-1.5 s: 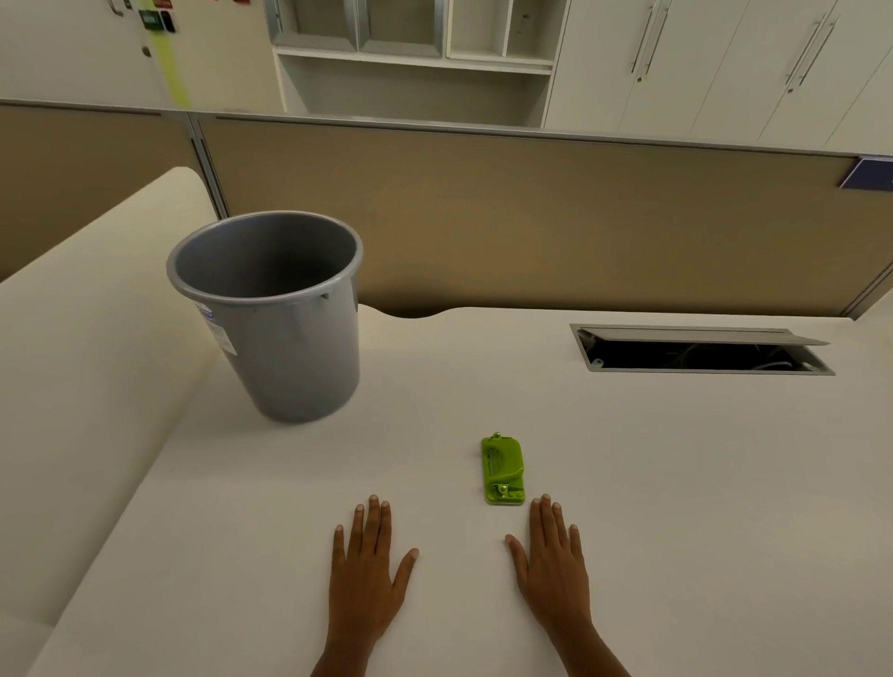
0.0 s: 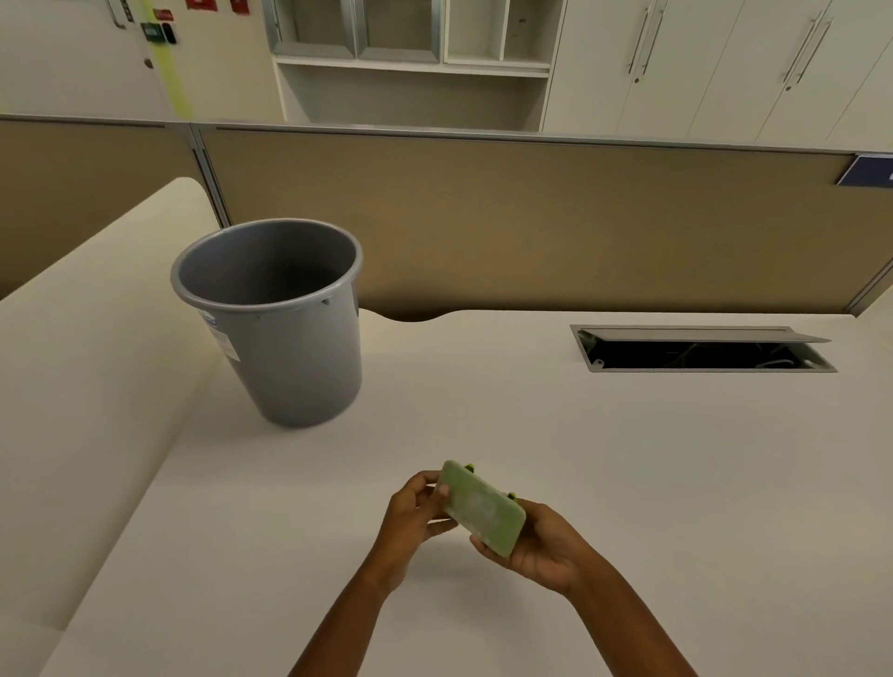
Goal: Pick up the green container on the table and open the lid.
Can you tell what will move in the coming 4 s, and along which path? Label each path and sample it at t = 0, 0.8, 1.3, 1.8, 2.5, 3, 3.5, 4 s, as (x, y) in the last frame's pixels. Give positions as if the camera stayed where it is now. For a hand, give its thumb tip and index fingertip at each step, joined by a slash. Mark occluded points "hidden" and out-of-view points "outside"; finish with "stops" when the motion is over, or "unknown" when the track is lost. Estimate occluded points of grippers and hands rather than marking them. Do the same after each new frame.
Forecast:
green hole punch body: (483, 507) (456, 489) (448, 495) (453, 498) (430, 478) (432, 476) (447, 491) (448, 494)
left hand: (448, 486)/(457, 481) (424, 456)/(468, 468) (420, 457)/(463, 456) (433, 455)/(476, 462) (394, 450)/(439, 433) (394, 447)/(440, 440) (424, 453)/(462, 453) (436, 459)/(469, 463)
right hand: (491, 502)/(482, 505) (443, 504)/(442, 456) (466, 453)/(461, 450) (471, 445)/(451, 467) (458, 477)/(434, 483) (465, 494)/(445, 491) (454, 449)/(448, 486) (463, 457)/(453, 438)

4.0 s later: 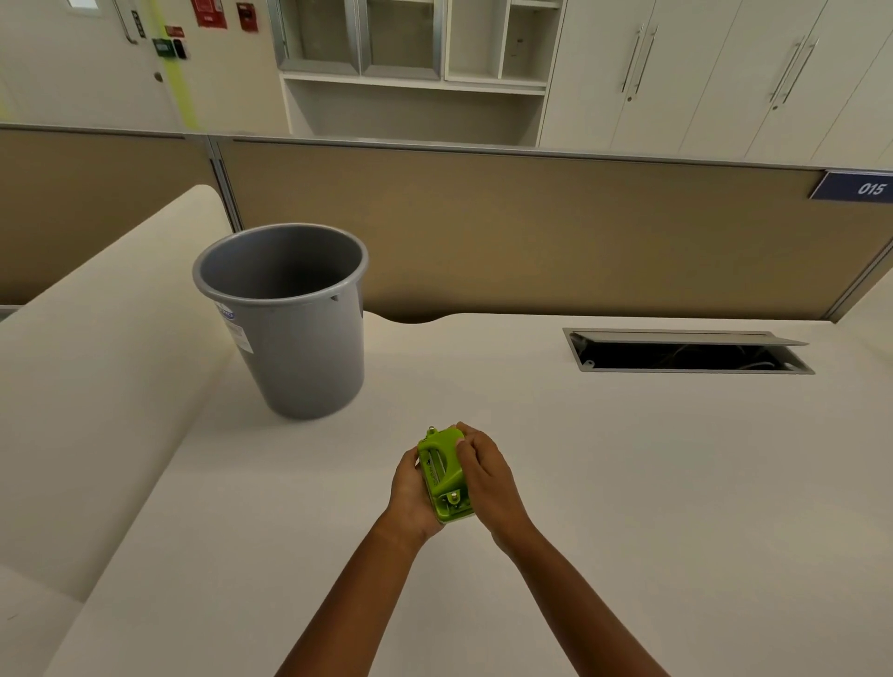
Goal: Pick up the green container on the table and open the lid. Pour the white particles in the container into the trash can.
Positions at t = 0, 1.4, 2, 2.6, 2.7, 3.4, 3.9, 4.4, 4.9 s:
green hole punch body: (445, 475) (477, 453) (457, 474) (446, 490) (448, 488) (461, 458) (490, 458) (494, 450) (516, 479)
left hand: (434, 443)/(465, 445) (454, 456)/(482, 453) (435, 444)/(469, 432) (427, 445)/(460, 433) (428, 445)/(461, 430) (425, 437)/(460, 428) (433, 431)/(473, 420) (423, 439)/(462, 431) (412, 439)/(450, 435)
right hand: (459, 439)/(450, 423) (490, 413)/(485, 424) (469, 427)/(469, 444) (457, 436)/(464, 461) (459, 436)/(464, 462) (494, 428)/(478, 431) (506, 450)/(490, 444) (519, 433)/(503, 431) (542, 457)/(536, 448)

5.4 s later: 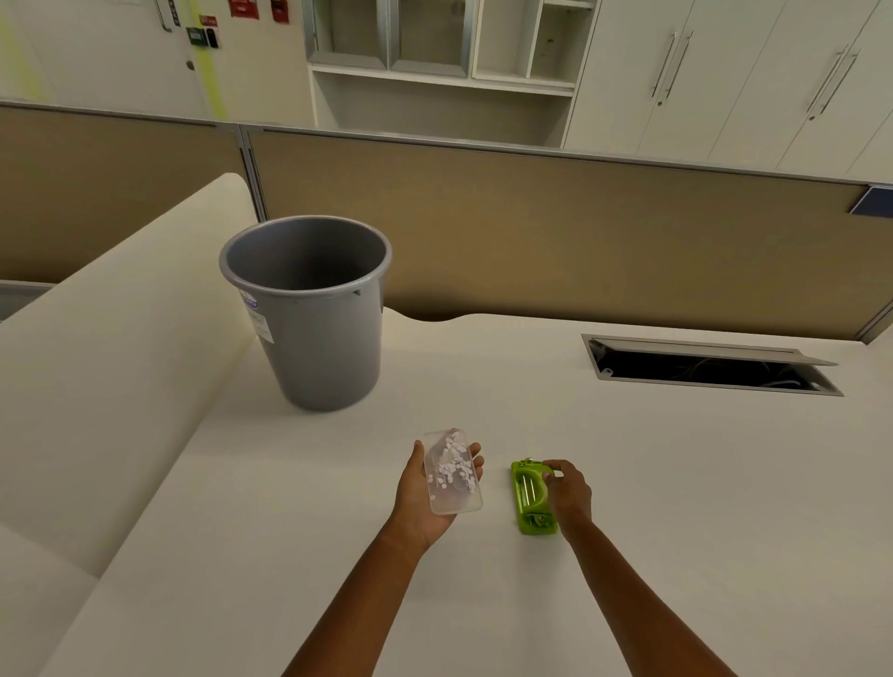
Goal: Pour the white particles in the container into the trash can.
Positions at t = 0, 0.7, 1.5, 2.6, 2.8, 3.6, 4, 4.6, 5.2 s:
clear plastic tray lid: (452, 472) (456, 457) (459, 453) (415, 355) (392, 309) (302, 247) (305, 277) (317, 257) (314, 262)
left hand: (426, 441)/(466, 439) (428, 432)/(468, 427) (430, 427)/(457, 414) (309, 333)/(274, 317) (299, 277)/(229, 250) (323, 280)/(225, 245) stops
right hand: (551, 475)/(544, 467) (523, 447)/(516, 453) (477, 448)/(450, 446) (433, 353)/(399, 353) (407, 305)/(379, 308) (301, 231)/(315, 241) (283, 261)/(301, 262) (327, 248)/(339, 249) (329, 258)/(333, 246)

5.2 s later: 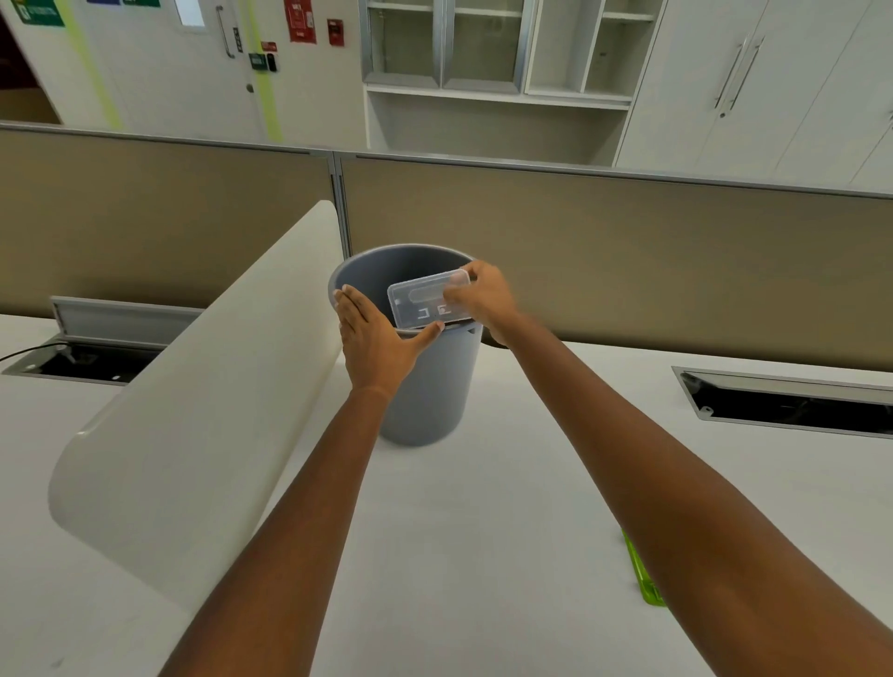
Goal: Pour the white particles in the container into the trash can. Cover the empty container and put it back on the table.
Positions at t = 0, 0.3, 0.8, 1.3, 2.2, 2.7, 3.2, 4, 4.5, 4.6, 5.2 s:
clear plastic tray lid: (428, 299) (437, 285) (430, 269) (413, 289) (432, 291) (423, 308) (434, 286) (491, 332) (521, 397) (530, 408) (574, 488)
left hand: (436, 320)/(345, 280) (438, 321)/(345, 281) (437, 319)/(346, 281) (439, 322)/(344, 280) (436, 321)/(359, 278) (435, 322)/(353, 282) (436, 321)/(356, 283) (429, 339)/(377, 305) (445, 396)/(415, 374) (465, 414)/(470, 413) (541, 480)/(552, 483)
right hand: (445, 295)/(449, 282) (449, 300)/(455, 282) (432, 285)/(440, 268) (427, 310)/(427, 301) (447, 284)/(447, 268) (434, 292)/(429, 289) (458, 278)/(457, 275) (515, 324)/(511, 320) (548, 388)/(541, 383) (555, 398)/(546, 393) (594, 468)/(587, 458)

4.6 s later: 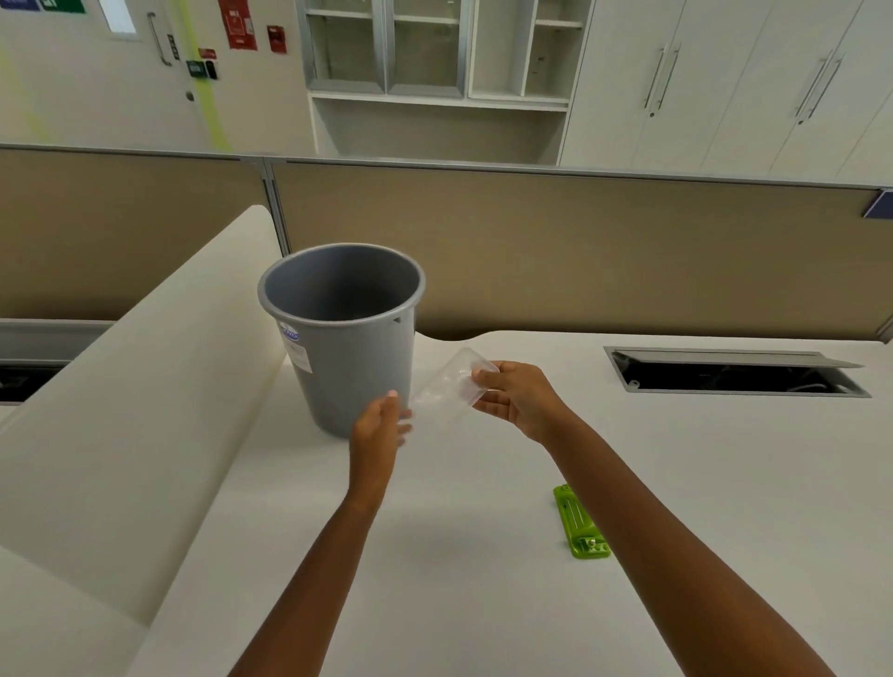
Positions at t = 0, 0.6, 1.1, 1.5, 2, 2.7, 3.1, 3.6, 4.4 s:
green hole punch body: (580, 523) (580, 523) (580, 523) (580, 523) (581, 520) (536, 512) (527, 522) (529, 520) (530, 514)
clear plastic tray lid: (453, 387) (497, 456) (525, 517) (522, 520) (508, 523) (503, 532) hidden hidden hidden
left hand: (391, 396)/(399, 397) (466, 451)/(477, 454) (489, 483)/(546, 495) (495, 490)/(534, 491) (483, 494)/(518, 494) (493, 500)/(531, 498) (495, 499)/(537, 503) (502, 502)/(537, 500) (497, 480)/(539, 485)
right hand: (474, 375)/(470, 372) (513, 436)/(508, 428) (518, 481)/(517, 474) (571, 478)/(566, 477) (586, 512)/(585, 520) (541, 498)/(544, 506) (530, 510)/(535, 517) (537, 508)/(539, 512) (536, 506)/(539, 507)

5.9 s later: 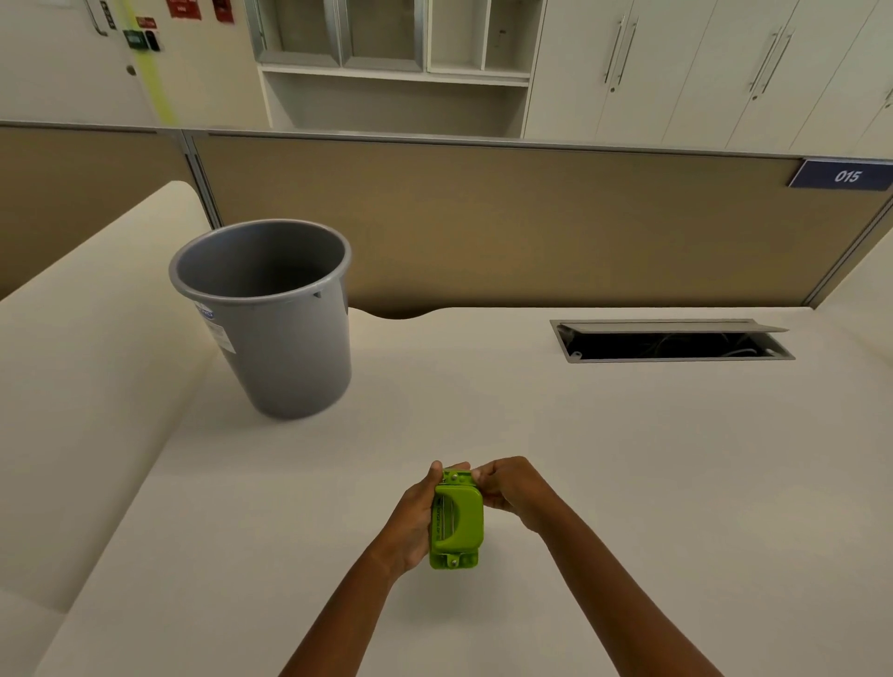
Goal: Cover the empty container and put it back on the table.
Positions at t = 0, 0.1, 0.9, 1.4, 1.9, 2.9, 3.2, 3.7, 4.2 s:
green hole punch body: (456, 519) (456, 522) (459, 518) (458, 507) (448, 487) (448, 477) (463, 473) (476, 468) (470, 469)
left hand: (436, 463)/(471, 469) (437, 466)/(471, 473) (450, 465)/(474, 478) (448, 455)/(471, 468) (417, 442)/(450, 449) (413, 436)/(443, 442) (446, 462)/(470, 461) (455, 501)/(474, 495) (443, 494)/(467, 488)
right hand: (474, 479)/(472, 484) (474, 482)/(472, 485) (473, 468)/(463, 481) (475, 467)/(469, 466) (468, 463)/(463, 455) (456, 450)/(448, 458) (467, 458)/(466, 465) (476, 458)/(478, 469) (500, 432)/(484, 441)

